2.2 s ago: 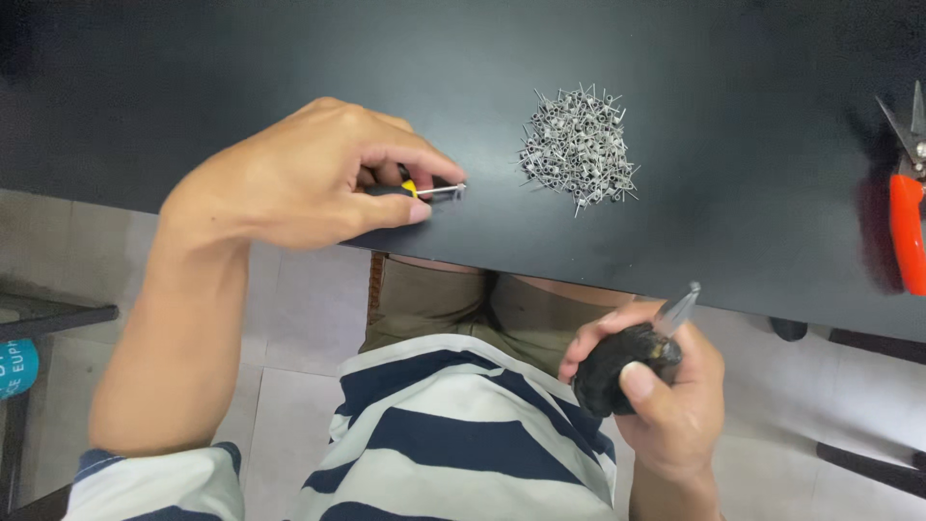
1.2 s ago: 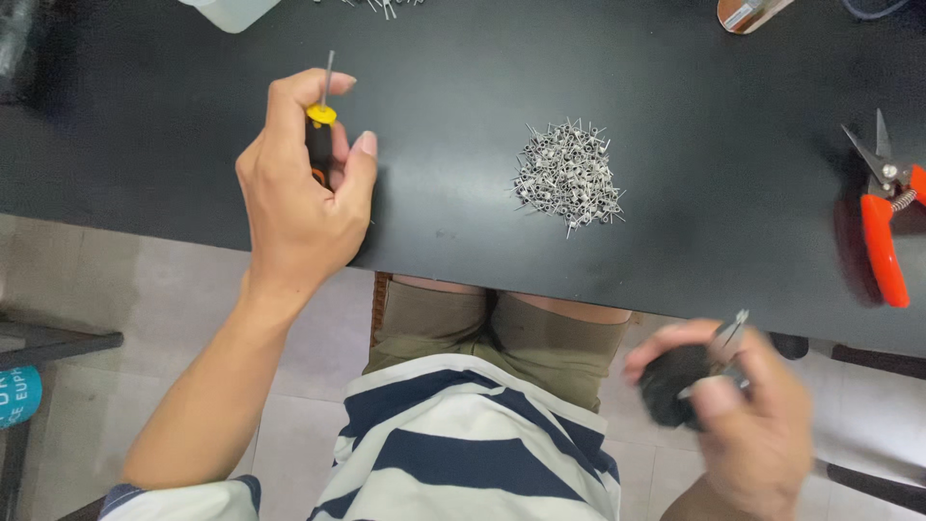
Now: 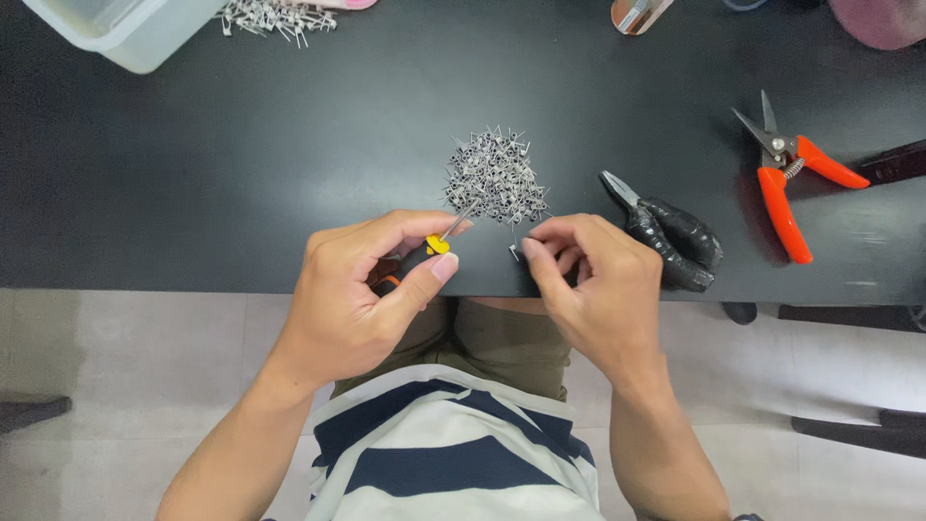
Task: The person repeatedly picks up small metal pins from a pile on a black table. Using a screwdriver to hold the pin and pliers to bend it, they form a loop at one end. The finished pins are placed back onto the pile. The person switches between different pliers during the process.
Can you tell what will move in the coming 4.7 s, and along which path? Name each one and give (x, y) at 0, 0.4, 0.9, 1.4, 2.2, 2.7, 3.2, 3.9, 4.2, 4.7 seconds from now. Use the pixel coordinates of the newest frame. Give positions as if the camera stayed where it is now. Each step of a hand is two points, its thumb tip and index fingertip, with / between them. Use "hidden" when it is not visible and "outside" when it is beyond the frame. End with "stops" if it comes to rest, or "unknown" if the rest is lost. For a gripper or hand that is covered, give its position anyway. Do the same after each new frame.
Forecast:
small screwdriver with black and yellow handle: (430, 250) (447, 273) (484, 345) (487, 343) (471, 276) (478, 281) (473, 280) (463, 293) (467, 294) (471, 306)
pliers with black taped handles: (661, 232) (661, 232) (661, 232) (661, 232) (589, 306) (572, 303) (574, 307) (586, 315) (590, 316) (596, 327)
small coiled metal pin: (515, 252) (528, 284) (547, 331) (537, 329) (509, 241) (515, 244) (514, 249) (508, 271) (511, 276) (517, 290)
left hand: (448, 257)/(456, 234) (461, 278)/(478, 256) (506, 360)/(527, 344) (506, 358)/(539, 329) (488, 279)/(509, 235) (494, 296)/(512, 236) (485, 293)/(507, 236) (479, 292)/(493, 247) (487, 312)/(509, 267) (489, 323)/(514, 286)
right hand: (538, 241)/(531, 244) (539, 259)/(541, 269) (541, 333)/(561, 332) (532, 331)/(549, 316) (566, 296)/(575, 256) (573, 283)/(569, 248) (564, 280)/(575, 249) (576, 290)/(567, 257) (582, 295)/(567, 274) (585, 307)/(570, 281)

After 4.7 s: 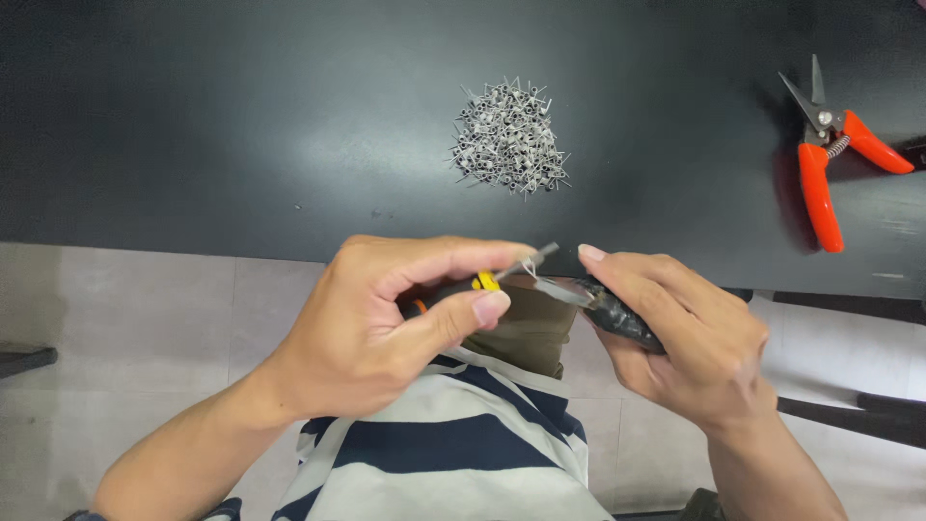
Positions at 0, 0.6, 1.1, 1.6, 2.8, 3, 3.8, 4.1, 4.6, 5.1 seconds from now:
small screwdriver with black and yellow handle: (479, 284) (475, 277) (472, 287) (463, 289) (411, 286) (416, 289) hidden hidden hidden hidden
pliers with black taped handles: (615, 313) (613, 311) (605, 311) (606, 311) (604, 323) (602, 329) (646, 367) (627, 363) (611, 378) (611, 381)
small coiled metal pin: (530, 268) (526, 260) (518, 270) (507, 266) (497, 271) (497, 272) (477, 326) (481, 371) (476, 410) (482, 407)
left hand: (499, 305)/(529, 263) (496, 298)/(525, 256) (482, 299)/(511, 265) (489, 295)/(510, 271) (485, 272)/(492, 274) (479, 267)/(494, 269) (464, 320)/(466, 301) (481, 357)/(477, 345) (473, 382)/(475, 382) (481, 373)/(480, 376)
right hand: (602, 289)/(589, 259) (601, 288)/(583, 261) (596, 290)/(579, 260) (614, 306)/(578, 261) (618, 315)/(574, 272) (609, 330)/(573, 278) (588, 331)/(609, 292) (596, 344)/(558, 328) (610, 351)/(530, 342) (613, 353)/(534, 342)

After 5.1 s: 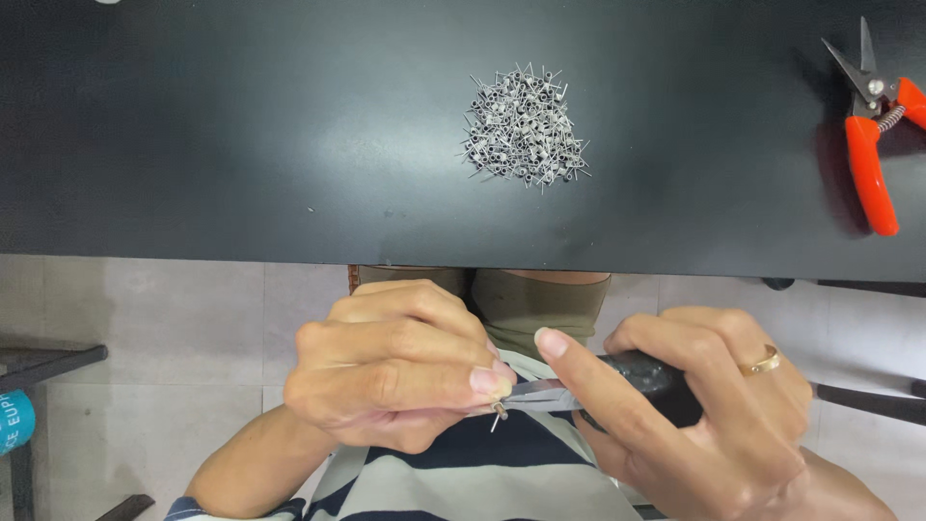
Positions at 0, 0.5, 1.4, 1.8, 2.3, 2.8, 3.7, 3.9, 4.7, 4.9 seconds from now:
small screwdriver with black and yellow handle: hidden hidden (451, 359) (446, 360) hidden hidden hidden hidden (483, 321) (490, 310)
pliers with black taped handles: (637, 386) (642, 386) (640, 396) (634, 390) (619, 390) (642, 385) (636, 382) (644, 389) (624, 299) (613, 291)
small coiled metal pin: (499, 412) (491, 409) (491, 435) (487, 436) (490, 440) (497, 425) (498, 422) (495, 422) (543, 312) (559, 303)
left hand: (497, 378)/(496, 382) (490, 376)/(488, 380) (481, 405)/(483, 408) (469, 403)/(470, 408) (486, 424)/(489, 417) (494, 406)/(490, 404) (498, 403)/(493, 400) (496, 405)/(490, 399) (525, 320)/(529, 306) (507, 330)/(563, 302)
right hand: (639, 354)/(553, 342) (623, 357)/(565, 340) (590, 377)/(553, 364) (622, 351)/(547, 355) (585, 373)/(531, 369) (590, 359)/(546, 358) (598, 367)/(549, 352) (608, 351)/(556, 355) (542, 307)/(585, 289) (583, 299)/(593, 262)

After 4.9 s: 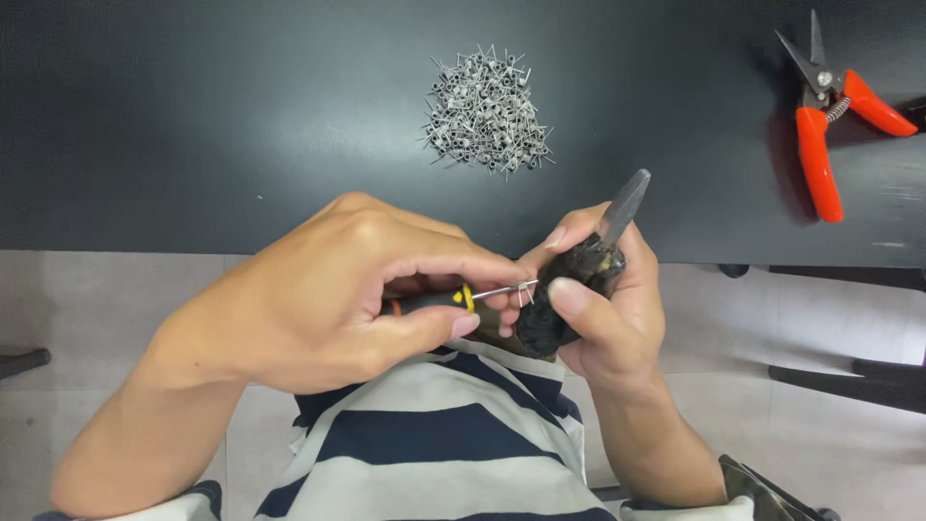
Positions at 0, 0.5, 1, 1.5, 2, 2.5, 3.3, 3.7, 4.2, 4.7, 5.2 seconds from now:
small screwdriver with black and yellow handle: (453, 300) (422, 262) (428, 249) (424, 254) (407, 255) (413, 267) (417, 270) (431, 270) (423, 278) (447, 294) (448, 301)
pliers with black taped handles: (579, 278) (578, 305) (483, 341) (480, 341) (494, 357) (489, 349) (527, 362) (516, 357) (517, 353) (557, 309) (580, 301)
small coiled metal pin: (524, 291) (483, 265) (485, 245) (479, 248) (457, 248) (464, 262) (468, 265) (482, 265) (480, 279) (502, 293) (504, 302)
left hand: (471, 320)/(528, 289) (452, 287)/(484, 262) (465, 269)/(482, 243) (457, 269)/(474, 243) (441, 266)/(457, 245) (440, 277)/(460, 255) (449, 288)/(467, 258) (460, 290)/(482, 264) (455, 287)/(474, 276) (477, 311)/(504, 287) (475, 324)/(509, 305)
right hand: (549, 287)/(559, 249) (566, 309)/(549, 280) (476, 347)/(433, 307) (472, 341)/(431, 312) (480, 358)/(446, 323) (477, 345)/(444, 327) (513, 371)/(471, 346) (504, 356)/(470, 335) (503, 352)/(470, 344) (550, 318)/(515, 293) (552, 317)/(558, 277)

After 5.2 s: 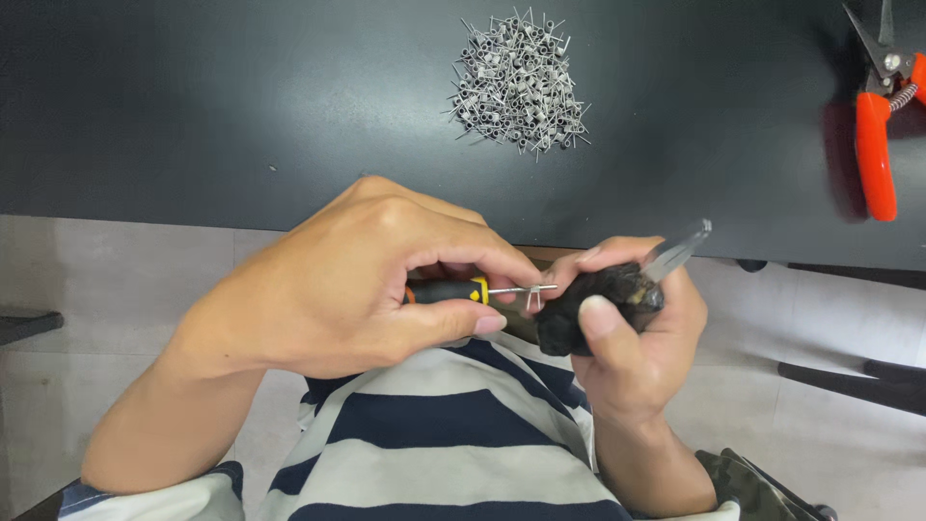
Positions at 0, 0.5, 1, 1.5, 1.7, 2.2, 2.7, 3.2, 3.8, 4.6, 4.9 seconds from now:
small screwdriver with black and yellow handle: (470, 291) (444, 279) (382, 219) (345, 173) (309, 154) (323, 97) (339, 91) (343, 111) (304, 83) (351, 102) (353, 106)
pliers with black taped handles: (611, 295) (586, 306) (791, 155) (772, 154) (772, 154) (772, 154) (772, 154) (772, 154) (778, 140) (786, 138) (786, 138)
small coiled metal pin: (532, 295) (504, 289) (443, 220) (402, 169) (387, 130) (387, 130) (398, 132) (399, 130) hidden hidden hidden
left hand: (498, 317)/(536, 298) (470, 305)/(511, 284) (408, 245)/(445, 221) (359, 193)/(403, 168) (324, 177)/(388, 108) (358, 118)/(359, 68) (383, 128)/(376, 66) (423, 168)/(382, 58) (333, 81)/(348, 49) (372, 121)/(390, 86) (375, 121)/(390, 87)
right hand: (581, 312)/(586, 268) (515, 317)/(559, 275) (797, 152)/(816, 96) (733, 148)/(781, 106) (730, 147)/(781, 108) (733, 150)/(781, 107) (734, 150)/(783, 107) (731, 150)/(783, 107) (755, 140)/(795, 94) (673, 129)/(661, 140) (601, 164)/(595, 116)

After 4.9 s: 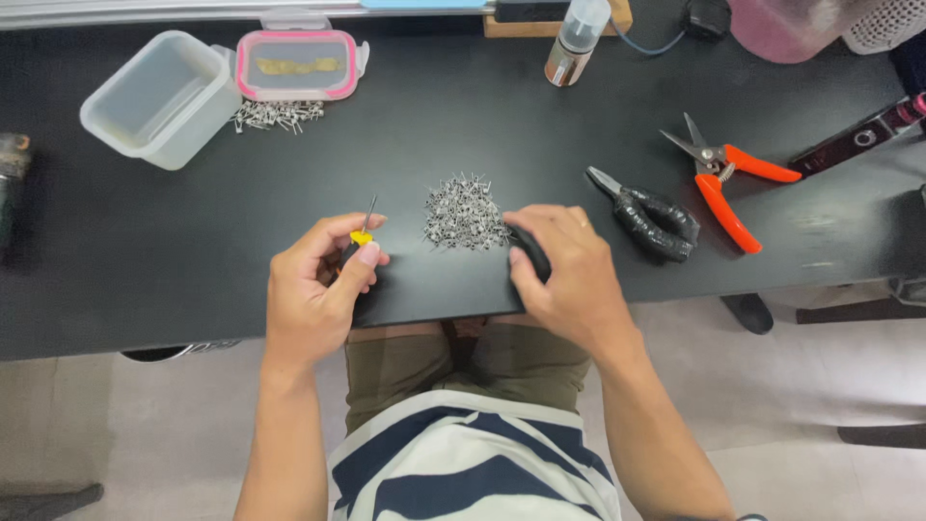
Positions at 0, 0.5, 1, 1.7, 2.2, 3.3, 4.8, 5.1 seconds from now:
small screwdriver with black and yellow handle: (359, 242) (363, 245) (364, 251) (365, 251) (368, 253) (455, 340) (442, 283) (443, 284)
pliers with black taped handles: (645, 214) (645, 214) (645, 214) (645, 214) (645, 214) (645, 214) (539, 299) (537, 301)
small coiled metal pin: hidden hidden hidden (478, 262) (476, 261) (492, 325) (475, 254) (476, 255)
left hand: (372, 247)/(380, 228) (375, 251)/(380, 230) (376, 255)/(377, 234) (380, 259)/(382, 238) (381, 259)/(382, 239) (468, 349)/(485, 337) (448, 287)/(468, 240) (453, 290)/(468, 241)
right hand: (520, 250)/(507, 222) (487, 261)/(496, 238) (491, 260)/(488, 249) (485, 263)/(485, 267) (481, 263)/(495, 271) (500, 325)/(492, 324) (537, 287)/(525, 246) (532, 284)/(524, 248)

